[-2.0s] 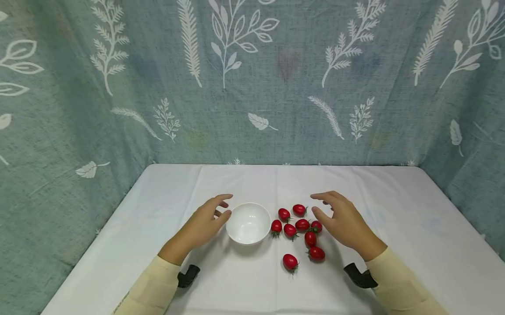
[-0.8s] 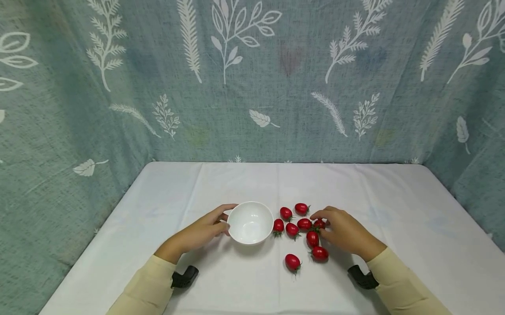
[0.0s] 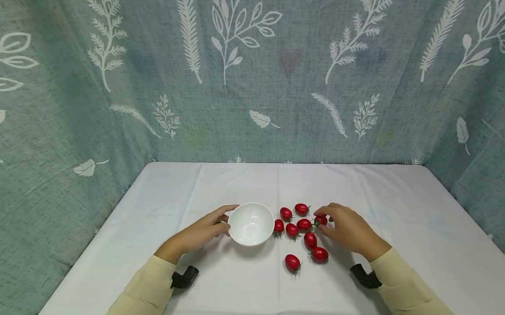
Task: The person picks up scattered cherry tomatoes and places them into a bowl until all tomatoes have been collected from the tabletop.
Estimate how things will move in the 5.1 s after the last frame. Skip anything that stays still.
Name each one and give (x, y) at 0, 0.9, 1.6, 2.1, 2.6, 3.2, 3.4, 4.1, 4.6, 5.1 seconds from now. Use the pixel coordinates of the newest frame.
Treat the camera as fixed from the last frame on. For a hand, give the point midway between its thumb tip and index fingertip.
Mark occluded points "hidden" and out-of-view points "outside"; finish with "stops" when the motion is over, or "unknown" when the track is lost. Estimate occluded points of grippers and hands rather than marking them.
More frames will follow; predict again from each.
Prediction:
red cherry tomato: (320, 220) (309, 219) (289, 224) (269, 226) (264, 224) (262, 223) (260, 224) (258, 228) (256, 229) (251, 226)
right hand: (307, 222) (296, 220) (275, 227) (257, 227) (252, 226) (250, 225) (248, 225) (247, 231) (247, 229) (253, 225)

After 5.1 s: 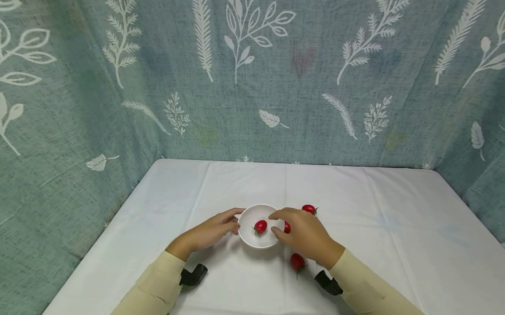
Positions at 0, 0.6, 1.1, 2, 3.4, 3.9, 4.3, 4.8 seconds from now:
red cherry tomato: hidden (299, 230) (299, 230) (299, 231) (297, 227) (293, 224) (284, 221) (273, 220)
right hand: (262, 225) (278, 226) (285, 222) (288, 233) (285, 229) (281, 226) (272, 223) (261, 222)

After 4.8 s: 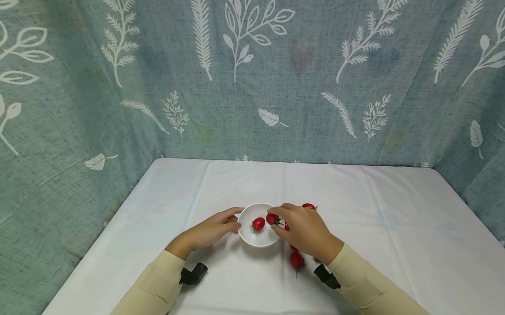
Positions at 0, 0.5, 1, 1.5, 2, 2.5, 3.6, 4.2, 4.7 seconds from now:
right hand: (261, 221) (258, 223) (255, 225) (254, 226) (255, 223) (267, 224) (277, 229) (281, 231) (282, 236)

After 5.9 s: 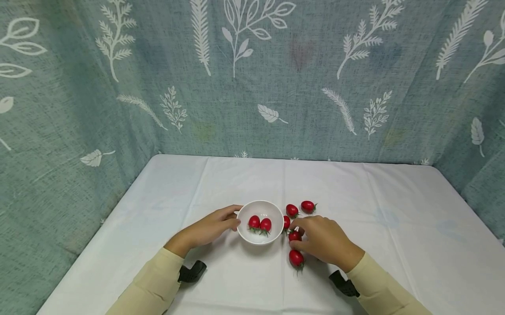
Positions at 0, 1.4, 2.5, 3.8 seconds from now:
red cherry tomato: (295, 237) (271, 221) (263, 221) (265, 223)
right hand: (281, 239) (257, 223) (248, 222) (246, 230)

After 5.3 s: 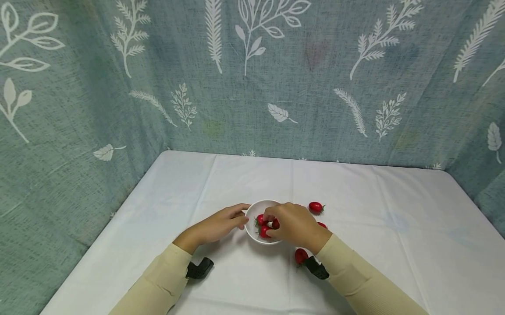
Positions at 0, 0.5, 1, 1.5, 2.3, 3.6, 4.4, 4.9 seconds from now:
right hand: (256, 229) (263, 221) (272, 228) (277, 225) (271, 225) (281, 218) (283, 225) (281, 227)

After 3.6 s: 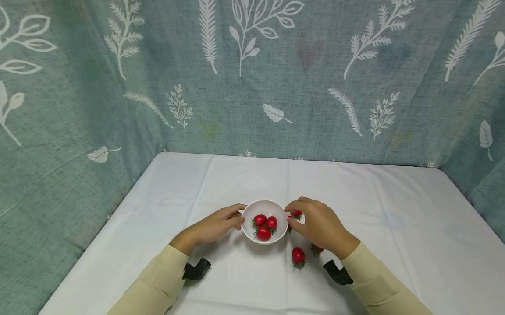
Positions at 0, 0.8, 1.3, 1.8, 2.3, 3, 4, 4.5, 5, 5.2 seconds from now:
right hand: (277, 217) (279, 224) (278, 227) (277, 229) (278, 231) (280, 225) stops

